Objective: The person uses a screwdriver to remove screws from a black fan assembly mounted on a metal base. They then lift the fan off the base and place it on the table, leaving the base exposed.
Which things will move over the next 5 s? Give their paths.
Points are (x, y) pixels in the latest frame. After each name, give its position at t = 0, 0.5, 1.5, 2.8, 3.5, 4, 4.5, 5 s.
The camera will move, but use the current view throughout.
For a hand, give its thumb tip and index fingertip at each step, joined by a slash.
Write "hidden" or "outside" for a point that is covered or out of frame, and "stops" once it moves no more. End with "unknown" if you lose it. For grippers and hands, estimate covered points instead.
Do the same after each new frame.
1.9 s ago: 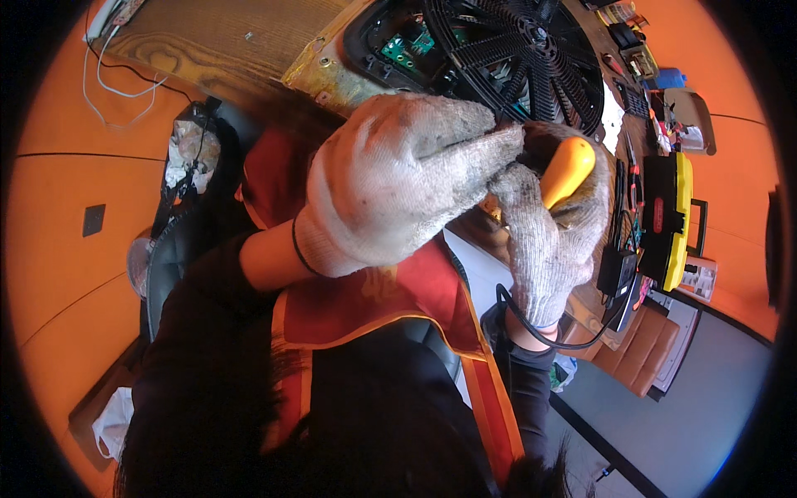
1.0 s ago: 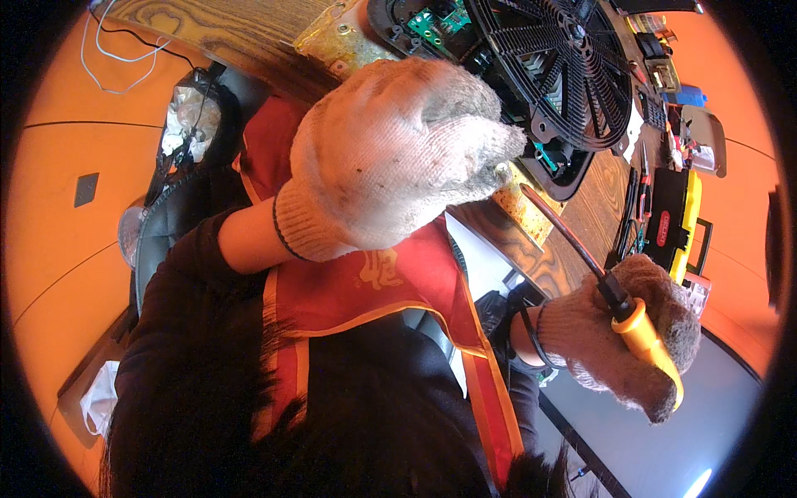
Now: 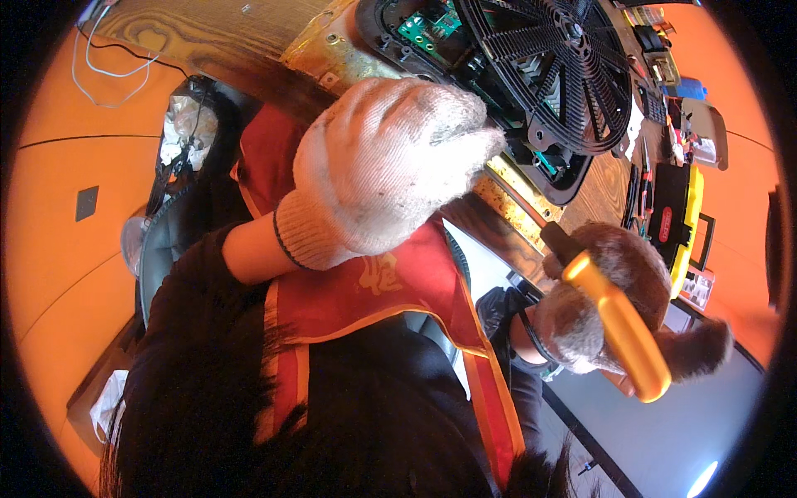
yellow-handled screwdriver: (575, 261) (600, 232) (645, 162) (647, 161) (644, 154) (642, 147) (646, 166) (647, 165)
left hand: (452, 160)/(491, 134) (472, 163)/(505, 126) (492, 170)/(500, 124) (491, 173)/(498, 125) (486, 170)/(505, 119) (489, 172)/(498, 126) (470, 165)/(493, 127) (475, 178)/(485, 129)
right hand: (619, 320)/(642, 231) (607, 259)/(640, 199) (676, 225)/(702, 183) (671, 161)/(729, 148) (662, 144)/(728, 132) (646, 140)/(704, 112) (650, 146)/(694, 108) (659, 166)/(693, 145)

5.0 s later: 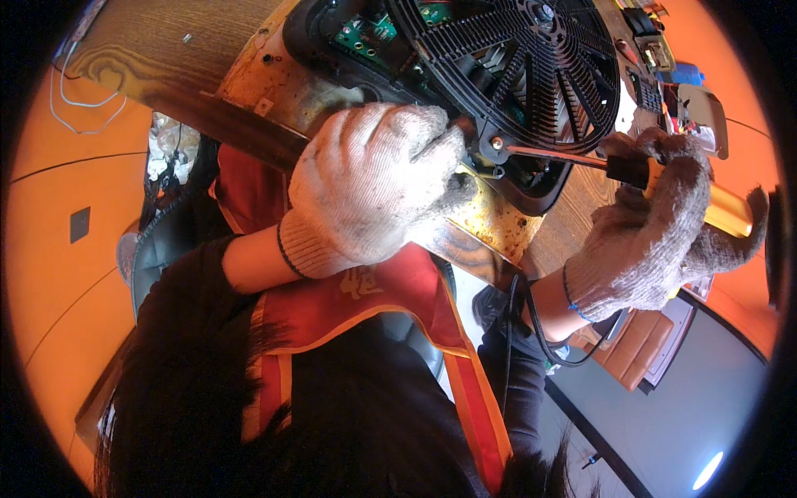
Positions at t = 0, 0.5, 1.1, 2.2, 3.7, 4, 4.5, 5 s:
yellow-handled screwdriver: (635, 172) (636, 180) (633, 181) (639, 172) (642, 168) (642, 176) (630, 184) (651, 177)
left hand: (440, 188)/(448, 135) (432, 173)/(457, 132) (452, 186)/(453, 134) (438, 184)/(451, 134) (450, 180)/(458, 141) (454, 185)/(460, 143) (452, 187)/(458, 134) (447, 185)/(456, 138)
right hand: (650, 175)/(693, 145) (663, 190)/(691, 158) (651, 202)/(683, 186) (681, 144)/(738, 170) (654, 167)/(715, 155) (661, 169)/(720, 157) (661, 198)/(718, 181) (681, 177)/(731, 173)

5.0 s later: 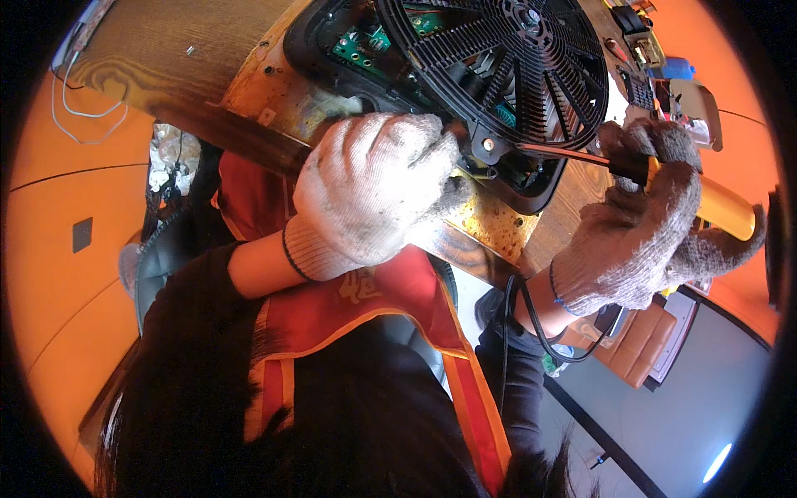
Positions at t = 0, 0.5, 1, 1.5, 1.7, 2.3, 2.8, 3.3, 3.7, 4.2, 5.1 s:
yellow-handled screwdriver: (639, 171) (620, 157) (620, 168) (641, 195) (630, 190) (595, 192) (594, 188) (638, 190) (632, 176) (637, 159) (628, 171)
left hand: (442, 189)/(449, 144) (445, 190)/(448, 141) (441, 188)/(451, 142) (314, 27)/outside outside outside outside outside outside outside outside
right hand: (667, 168)/(719, 160) (663, 175)/(717, 169) (671, 195)/(718, 186) (680, 179)/(674, 168) (664, 172)/(651, 155) (633, 163)/(616, 143) (636, 161)/(620, 136) (679, 206)/(670, 191) (671, 186)/(663, 178) (658, 175)/(660, 175) (646, 185)/(649, 175)

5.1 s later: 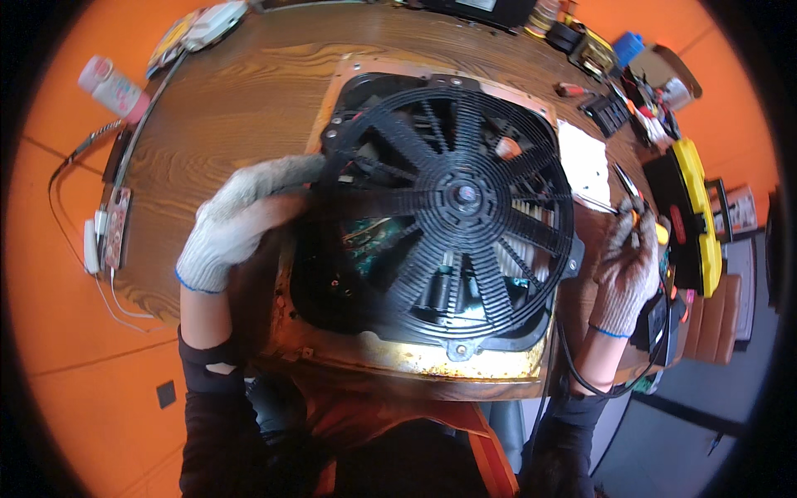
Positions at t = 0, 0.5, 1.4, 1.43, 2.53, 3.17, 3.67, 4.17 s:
yellow-handled screwdriver: (626, 218) (591, 218) (582, 219) (582, 219) (573, 206) hidden hidden hidden
left hand: (296, 199)/(309, 167) (324, 153)/(342, 123) (309, 153)/(327, 129) (305, 154)/(326, 128) (324, 147)/(339, 125) unknown
right hand: (647, 222)/(647, 207) (607, 211)/(589, 204) (600, 210)/(589, 200) (600, 209)/(589, 199) (595, 199)/(582, 191) unknown

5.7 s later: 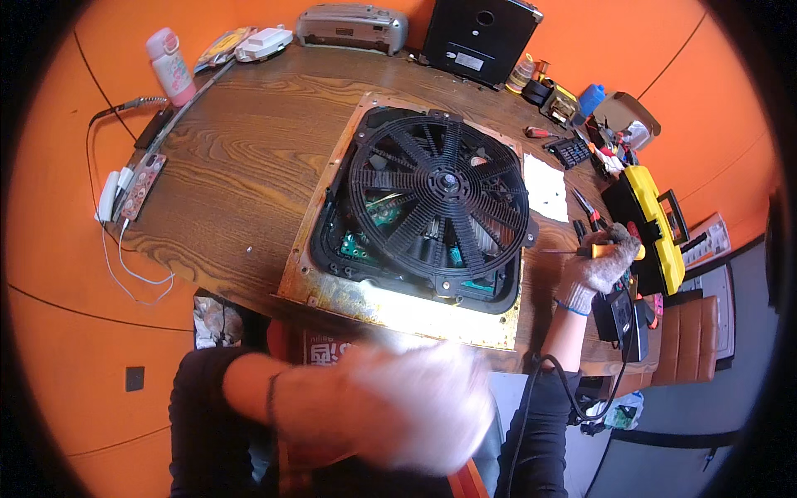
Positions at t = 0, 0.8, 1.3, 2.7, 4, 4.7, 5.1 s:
yellow-handled screwdriver: (594, 251) (596, 253) (588, 217) (557, 218) stops
left hand: (308, 471)/outside outside/(442, 490) (345, 141)/(338, 122) (319, 160)/(329, 137) (301, 150)/(312, 159) (296, 152)/(308, 151) (293, 133)/(299, 158)
right hand: (627, 237)/(619, 229) (637, 243)/(621, 234) (614, 229)/(596, 218) (584, 222)/(571, 222) stops

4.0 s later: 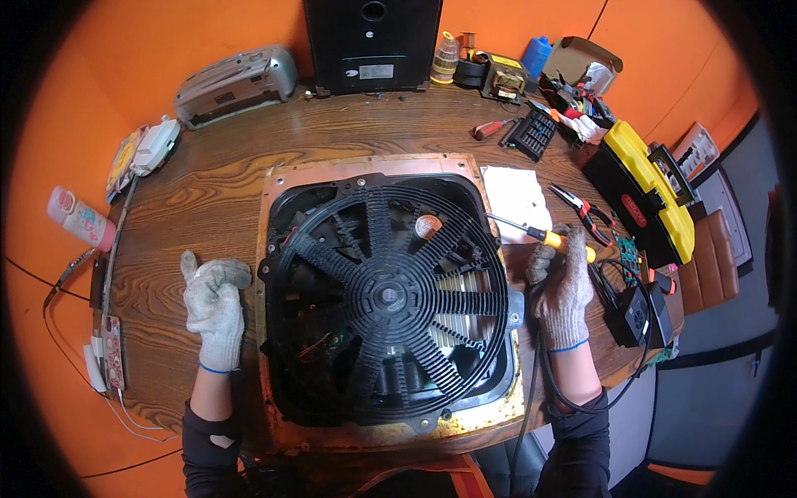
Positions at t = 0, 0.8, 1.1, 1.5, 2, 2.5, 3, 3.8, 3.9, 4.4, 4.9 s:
yellow-handled screwdriver: (542, 235) (542, 235) (543, 236) (543, 236) (544, 235) (545, 235) (542, 233) (540, 225) (539, 225) (539, 227) (524, 228)
left hand: (228, 274)/(242, 280) (222, 281)/(234, 274) (211, 260)/(232, 278) (212, 258)/(232, 239) (218, 261)/(222, 231) (237, 262)/(216, 226) (225, 257)/(216, 227) (248, 259)/(231, 228) (249, 260)/(232, 229) stops
right hand: (576, 231)/(557, 232) (575, 231)/(556, 232) (575, 231)/(557, 231) (578, 233)/(551, 235) (579, 232)/(555, 233) (577, 233)/(551, 234) (578, 231)/(561, 231) (574, 221)/(555, 220) (574, 220)/(556, 219) (573, 220)/(555, 222) (554, 219)/(537, 216)

